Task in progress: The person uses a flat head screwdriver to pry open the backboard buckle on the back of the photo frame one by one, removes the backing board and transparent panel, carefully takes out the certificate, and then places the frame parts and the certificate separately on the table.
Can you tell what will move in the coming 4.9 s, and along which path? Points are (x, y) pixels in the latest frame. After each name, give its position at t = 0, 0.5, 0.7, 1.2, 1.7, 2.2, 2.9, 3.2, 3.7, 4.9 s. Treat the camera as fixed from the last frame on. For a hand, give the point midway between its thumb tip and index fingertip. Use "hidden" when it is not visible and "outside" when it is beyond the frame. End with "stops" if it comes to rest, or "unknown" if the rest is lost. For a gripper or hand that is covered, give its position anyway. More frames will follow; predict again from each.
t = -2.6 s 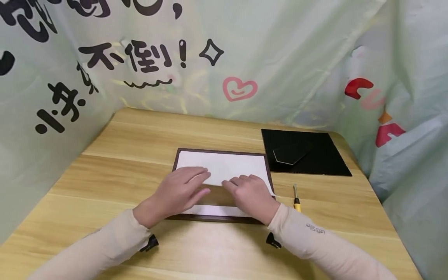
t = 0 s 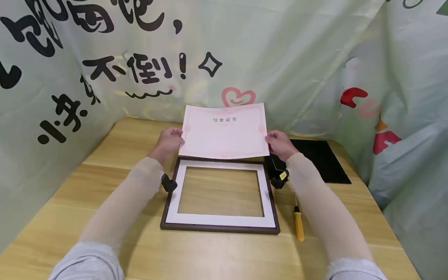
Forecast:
pink paper certificate: (225, 132) (224, 132) (223, 137) (224, 148) stops
white mat border: (221, 192) (221, 192) (221, 192) (221, 192) (221, 192) (221, 192) (221, 200) (221, 197) (220, 199) (220, 176)
dark brown photo frame: (221, 193) (221, 193) (221, 193) (221, 193) (221, 193) (221, 193) (221, 201) (221, 199) (220, 200) (220, 205)
left hand: (186, 137) (192, 139) (190, 145) (189, 154) (191, 148) (197, 154) (201, 178) (201, 178) (202, 174) (191, 157)
right hand: (269, 137) (265, 139) (261, 147) (262, 158) (262, 152) (262, 154) (255, 183) (254, 182) (254, 180) (262, 156)

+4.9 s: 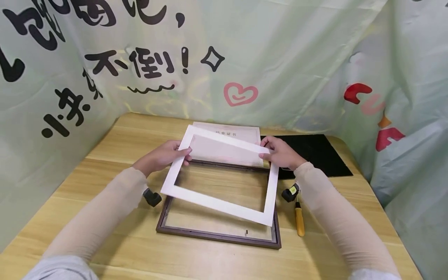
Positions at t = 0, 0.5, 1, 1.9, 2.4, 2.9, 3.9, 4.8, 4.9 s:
white mat border: (222, 171) (210, 152) (191, 146) (141, 136) (140, 143) stops
left hand: (193, 153) (174, 144) (148, 145) (95, 145) (100, 151) (142, 150) (193, 171) stops
right hand: (264, 152) (264, 138) (237, 147) (241, 165) (251, 181) (251, 181) (249, 174) stops

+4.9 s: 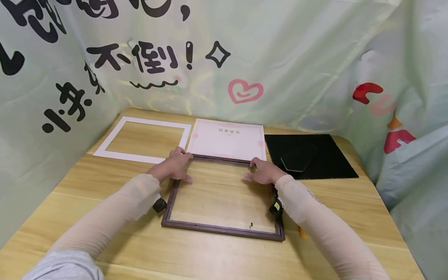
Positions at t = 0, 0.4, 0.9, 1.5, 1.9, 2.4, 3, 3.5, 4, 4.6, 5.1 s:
left hand: (196, 169) (195, 169) (195, 169) (197, 167) (195, 169) (194, 168) (194, 167) (195, 167) (200, 167) (192, 160) (186, 167)
right hand: (252, 171) (250, 171) (251, 169) (258, 168) (263, 172) (261, 171) (260, 170) (261, 166) (265, 172) (263, 170) (259, 170)

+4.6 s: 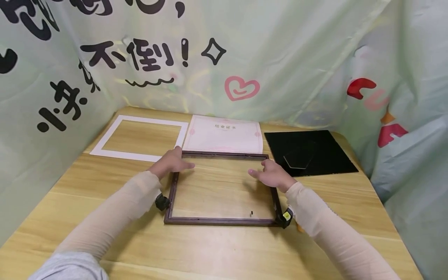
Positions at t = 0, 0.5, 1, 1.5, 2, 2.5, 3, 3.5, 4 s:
dark brown photo frame: (223, 186) (224, 186) (227, 184) (229, 185) (229, 190) stops
transparent panel: (223, 186) (224, 186) (227, 184) (228, 184) (226, 184) (222, 173) (213, 155) (197, 142) (172, 143)
left hand: (189, 157) (183, 164) (189, 152) (192, 147) (198, 158) (180, 144) (172, 134) (152, 131) (134, 147)
right hand: (260, 166) (256, 166) (257, 164) (234, 152) (239, 151) (263, 146) (258, 156) (241, 150) (218, 140)

